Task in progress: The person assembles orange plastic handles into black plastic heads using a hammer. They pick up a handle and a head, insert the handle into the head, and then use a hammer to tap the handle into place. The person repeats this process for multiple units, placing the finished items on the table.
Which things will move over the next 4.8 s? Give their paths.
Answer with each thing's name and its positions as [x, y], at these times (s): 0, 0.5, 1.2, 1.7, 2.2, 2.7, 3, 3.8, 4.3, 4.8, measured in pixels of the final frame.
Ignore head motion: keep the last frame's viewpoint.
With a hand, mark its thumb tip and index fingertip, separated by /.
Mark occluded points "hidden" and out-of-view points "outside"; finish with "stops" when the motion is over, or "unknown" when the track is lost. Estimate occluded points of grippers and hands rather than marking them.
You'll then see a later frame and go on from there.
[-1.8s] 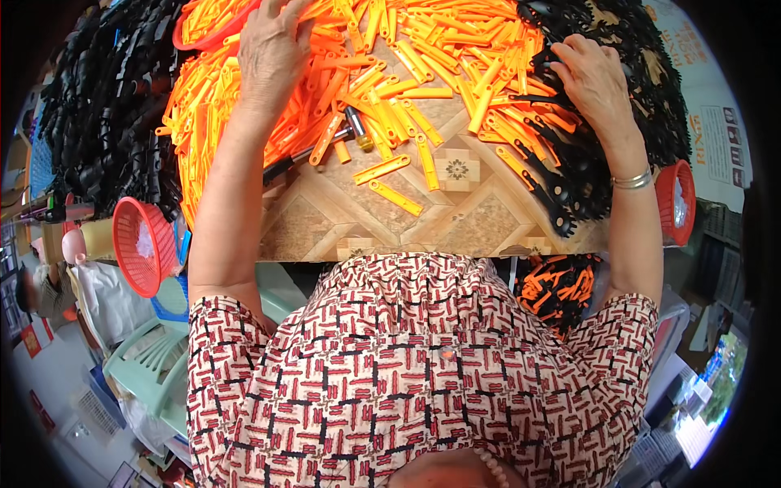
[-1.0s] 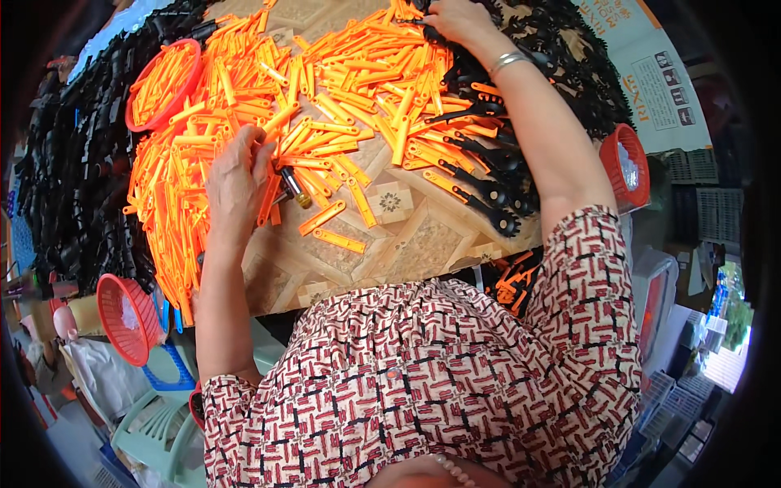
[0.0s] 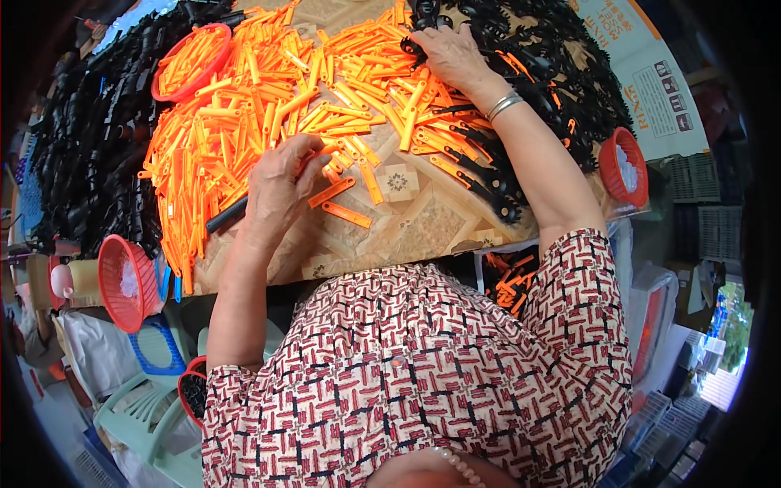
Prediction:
orange plastic handle piece: [325, 150] [327, 165] [299, 169] [306, 182] [315, 181] [333, 209] [335, 213] [346, 214] [431, 124] hidden
black pasta server head: hidden hidden outside [364, 107] [366, 174] [373, 215] [374, 219] [367, 220] [472, 146] hidden
black pasta server head: hidden hidden hidden hidden [396, 131] [396, 131] [396, 131] [396, 131] [396, 131] [408, 161]
left hand: [325, 156]/[314, 146] [327, 172]/[316, 163] [301, 175]/[297, 167] [318, 185]/[312, 173] [318, 186]/[313, 174] [320, 215]/[327, 196] [317, 220]/[329, 204] [338, 227]/[342, 211] [373, 151]/[379, 122] [400, 196]/[402, 182]
right hand: [429, 60]/[413, 39] [419, 48]/[404, 44] [395, 14]/[396, 14] [359, 109]/[355, 98] [357, 167]/[345, 178] [357, 208]/[348, 206] [356, 214]/[349, 213] [368, 221]/[362, 214] [465, 146]/[463, 135] [432, 130]/[414, 118]

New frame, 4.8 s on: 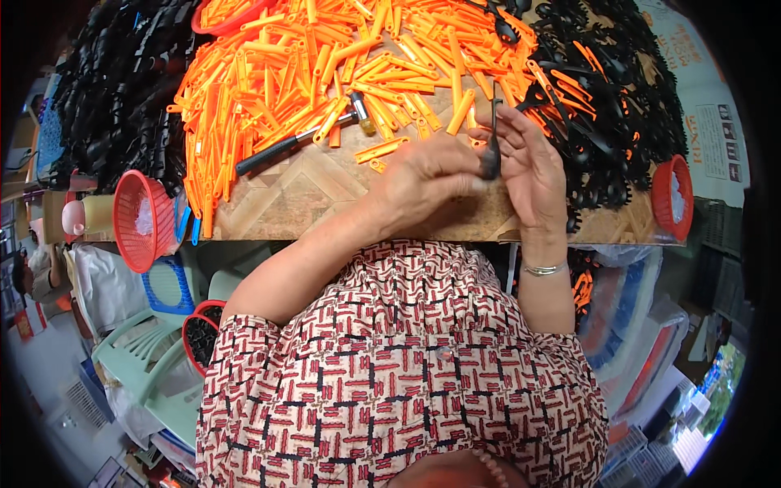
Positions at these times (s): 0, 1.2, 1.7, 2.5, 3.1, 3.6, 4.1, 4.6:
black pasta server head: [492, 149] [480, 158] [476, 155] [453, 196] [450, 192] [503, 148] hidden hidden
orange plastic handle piece: hidden hidden [379, 30] [420, 173] [430, 181] [473, 131] hidden hidden
left hand: [476, 184]/[481, 169] [385, 30]/[376, 25] [384, 29]/[376, 24] [414, 179]/[424, 167] [416, 188]/[428, 180] [373, 58]/[372, 51] [367, 19]/[352, 16] [374, 67]/[387, 78]
right hand: [524, 122]/[505, 103] [477, 162]/[478, 148] [474, 154]/[463, 144] [444, 186]/[430, 179] [450, 195]/[439, 193] [487, 152]/[485, 125] [532, 56]/[538, 45] [482, 5]/[478, 4]

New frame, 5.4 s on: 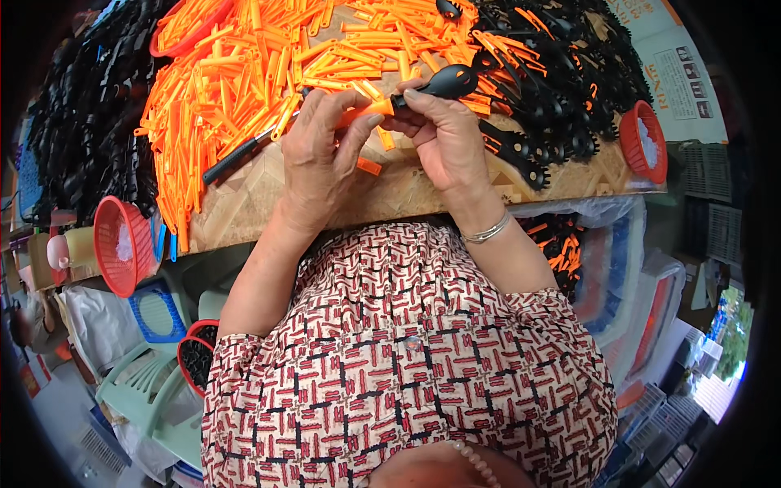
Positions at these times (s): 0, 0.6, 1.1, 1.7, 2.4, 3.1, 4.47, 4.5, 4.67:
black pasta server head: [442, 85] [439, 97] [445, 104] [419, 178] [430, 170] hidden hidden hidden hidden
orange plastic handle piece: [364, 113] [366, 115] [362, 124] [378, 174] [401, 161] hidden hidden hidden hidden
black pasta server head: hidden hidden hidden hidden [449, 7] [449, 7] [405, 123] [403, 125] [400, 144]
orange plastic handle piece: hidden hidden hidden hidden hidden [340, 36] [328, 97] [326, 99] [333, 118]
left hand: [369, 119]/[359, 99] [369, 124]/[358, 111] [375, 128]/[362, 124] [364, 179]/[375, 156] [388, 166]/[398, 138] [342, 46]/[339, 35] [340, 100]/[343, 83] [341, 108]/[344, 86] [331, 125]/[337, 105]
right hand: [418, 91]/[403, 85] [407, 103]/[396, 95] [406, 112]/[402, 99] [425, 200]/[397, 165] [435, 170]/[420, 144] [470, 37]/[475, 24] [399, 109]/[386, 114] [395, 113]/[383, 120] [388, 131]/[376, 133]

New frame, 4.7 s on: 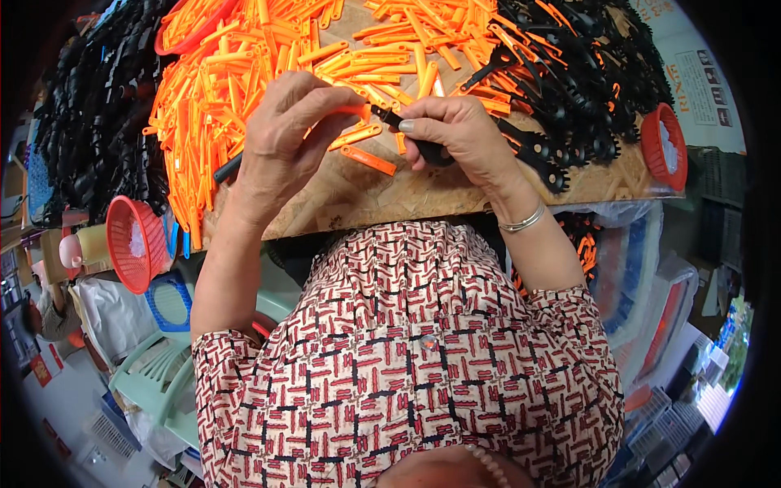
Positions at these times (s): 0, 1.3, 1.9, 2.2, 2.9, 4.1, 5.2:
small hammer with black grip: [237, 163] [237, 163] [237, 163] [237, 163] [237, 163] [268, 93] [435, 202]
black pasta server head: [417, 138] [406, 165] hidden hidden hidden hidden hidden
orange plastic handle piece: [348, 111] [376, 155] hidden hidden hidden hidden hidden
black pasta server with orange handle: [530, 157] [530, 157] [467, 184] [466, 209] [474, 215] [466, 212] [479, 215]
orange plastic handle cover: [369, 160] hidden [380, 152] [452, 191] [450, 186] [452, 175] [461, 176]
left hand: [346, 118]/[352, 98] [371, 163]/[374, 149] [363, 152]/[374, 138] [435, 198]/[452, 178] [441, 197]/[457, 179] [257, 106]/[250, 100] [391, 202]/[416, 173]
right hand: [405, 124]/[392, 126] [410, 171]/[404, 165] [482, 191]/[481, 171] [468, 221]/[472, 206] [460, 205]/[455, 218] [467, 198]/[456, 213] [468, 193]/[458, 207]

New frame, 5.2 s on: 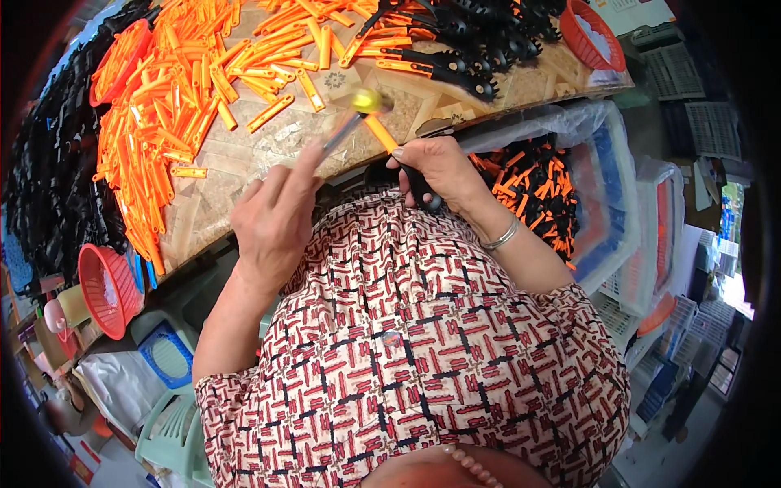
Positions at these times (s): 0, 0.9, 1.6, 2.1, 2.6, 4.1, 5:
small hammer with black grip: [327, 149] [271, 88] [298, 83] [349, 95] [351, 97] [302, 46] [306, 39]
black pasta server with orange handle: [430, 59] [431, 72] [400, 140] [412, 148] [416, 148] hidden hidden
orange plastic handle cover: hidden hidden [344, 96] [386, 122] [386, 123] hidden hidden
black pasta server with orange handle: hidden [412, 50] [412, 50] [412, 50] [412, 50] [395, 45] [387, 111]
left hand: [312, 181]/[322, 140] [291, 104]/[278, 104] [341, 85]/[330, 82] [380, 108]/[369, 109] [362, 112]/[352, 89] [325, 56]/[313, 51] [328, 36]/[320, 36]
right hand: [396, 151]/[391, 169] [453, 86]/[454, 72] [412, 160]/[422, 161] [409, 161]/[415, 175] [404, 142]/[415, 169] [417, 61]/[421, 50] [415, 127]/[412, 113]

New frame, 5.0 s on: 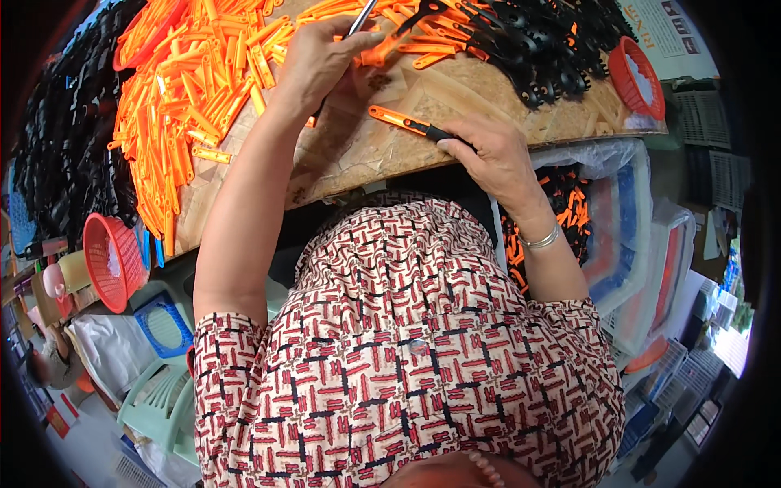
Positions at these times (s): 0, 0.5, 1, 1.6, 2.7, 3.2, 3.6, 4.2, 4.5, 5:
small hammer with black grip: [350, 37] [348, 59] [297, 107] [329, 107] [386, 105] [357, 101] [353, 139] [304, 92] [352, 50] [308, 85]
black pasta server with orange handle: [432, 132] [436, 145] [431, 166] [425, 168] [438, 171] [440, 169] [442, 171] [544, 187] hidden hidden
orange plastic handle cover: hidden hidden [300, 123] [332, 125] [413, 143] [414, 137] [415, 138] [521, 168] hidden hidden
left hand: [372, 37]/[362, 35] [354, 72]/[355, 54] [310, 126]/[293, 126] [335, 125]/[320, 116] [406, 123]/[393, 116] [372, 121]/[373, 95] [342, 163]/[352, 109] [329, 110]/[311, 93] [373, 56]/[356, 49] [327, 99]/[313, 96]
right hand: [447, 144]/[446, 129] [451, 160]/[452, 143] [441, 181]/[445, 167] [427, 183]/[434, 179] [431, 177]/[433, 192] [433, 160]/[439, 189] [433, 162]/[436, 186] [542, 184]/[541, 182] [520, 93]/[517, 84] outside

